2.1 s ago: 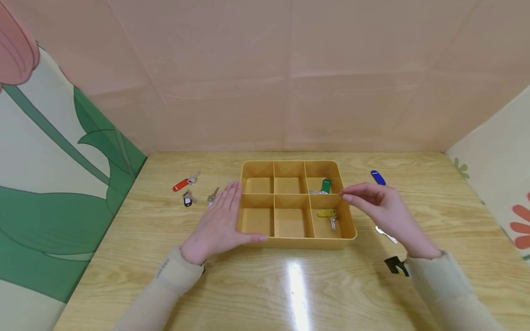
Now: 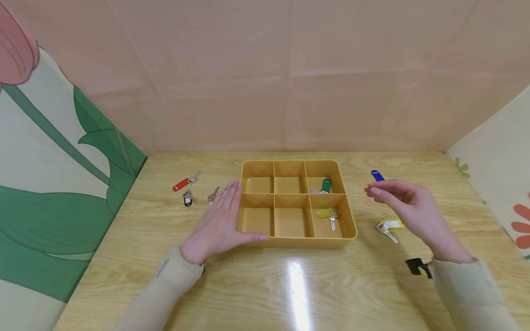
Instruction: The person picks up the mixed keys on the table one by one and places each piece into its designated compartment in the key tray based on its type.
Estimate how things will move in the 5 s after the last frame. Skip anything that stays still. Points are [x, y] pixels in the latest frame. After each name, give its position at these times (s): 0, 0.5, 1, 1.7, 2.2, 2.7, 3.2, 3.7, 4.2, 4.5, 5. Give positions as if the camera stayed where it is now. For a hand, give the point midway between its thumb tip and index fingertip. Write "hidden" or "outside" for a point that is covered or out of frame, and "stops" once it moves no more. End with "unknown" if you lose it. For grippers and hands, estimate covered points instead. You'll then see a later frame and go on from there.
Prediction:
right hand: [382, 191] [391, 190] [391, 193] [397, 196] [401, 202] [404, 206] [405, 212] [404, 218] [407, 220] [407, 221] [403, 225]

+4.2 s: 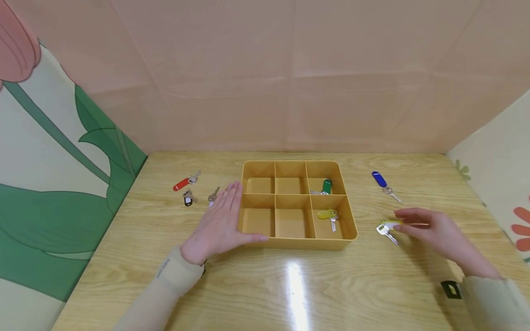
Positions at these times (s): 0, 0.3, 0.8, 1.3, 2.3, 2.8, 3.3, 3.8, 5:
key with yellow tag: [388, 228] [389, 228] [388, 229] [388, 229] [388, 230] [391, 230] [392, 226] [391, 222] [391, 206]
right hand: [408, 221] [408, 223] [403, 227] [402, 228] [407, 230] [408, 225] [409, 221] [409, 217] [407, 202]

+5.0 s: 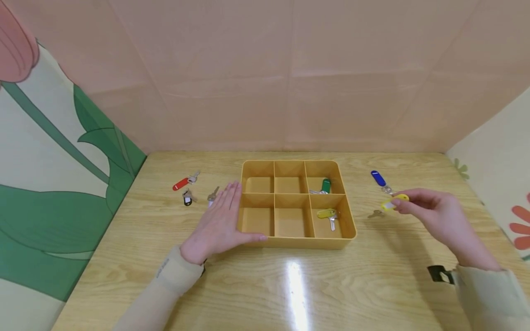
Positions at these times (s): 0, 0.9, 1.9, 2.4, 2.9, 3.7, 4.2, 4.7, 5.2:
key with yellow tag: [389, 205] [382, 194] [382, 191] [377, 190] [376, 188] [366, 188] [357, 190] [353, 193] [350, 195]
right hand: [405, 201] [400, 190] [400, 187] [396, 184] [395, 181] [385, 177] [374, 179] [371, 181] [368, 186]

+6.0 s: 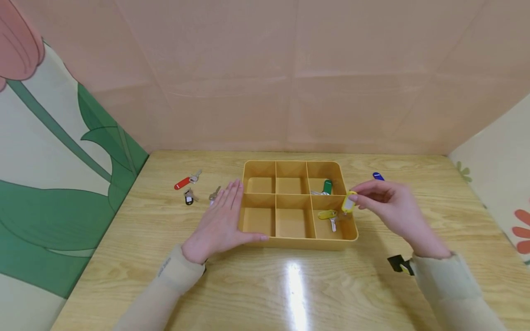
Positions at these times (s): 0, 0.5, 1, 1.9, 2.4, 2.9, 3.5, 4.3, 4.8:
key with yellow tag: [346, 207] [336, 214] [329, 225] stops
right hand: [362, 196] [354, 198] [355, 195] [363, 187] [369, 185] [379, 183] [388, 184] [403, 182] [406, 183]

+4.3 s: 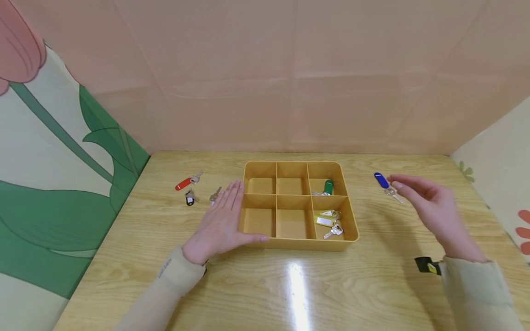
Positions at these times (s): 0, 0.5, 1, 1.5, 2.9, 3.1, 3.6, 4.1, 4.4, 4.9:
right hand: [404, 183] [408, 183] [406, 180] [399, 175] [398, 167] [397, 171] [392, 178] stops

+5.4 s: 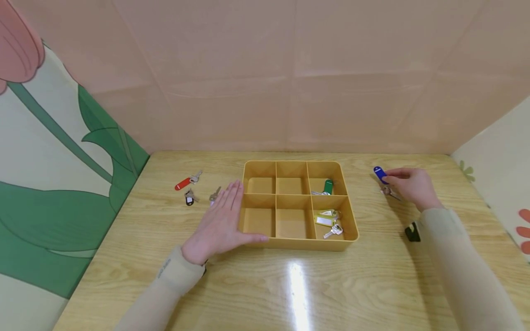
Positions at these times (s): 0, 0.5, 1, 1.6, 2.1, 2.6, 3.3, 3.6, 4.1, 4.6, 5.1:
key with blue tag: [385, 182] [384, 180] [382, 175] [376, 170] [373, 167] [368, 164] [362, 162] [360, 161] [357, 160] [352, 157] [346, 152]
right hand: [394, 175] [393, 172] [392, 169] [389, 164] [387, 162] [382, 159] [377, 157] [375, 156] [372, 155] [368, 153] [361, 147]

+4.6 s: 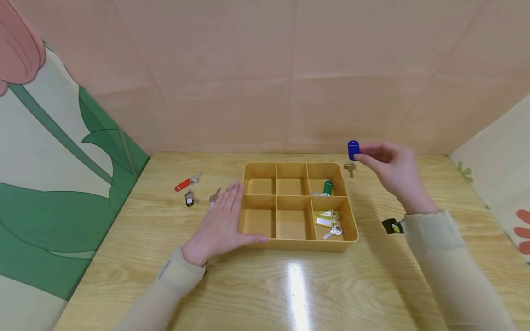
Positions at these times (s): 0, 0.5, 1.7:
key with blue tag: [352, 158] [346, 153] [328, 145]
right hand: [367, 154] [361, 148] [343, 140]

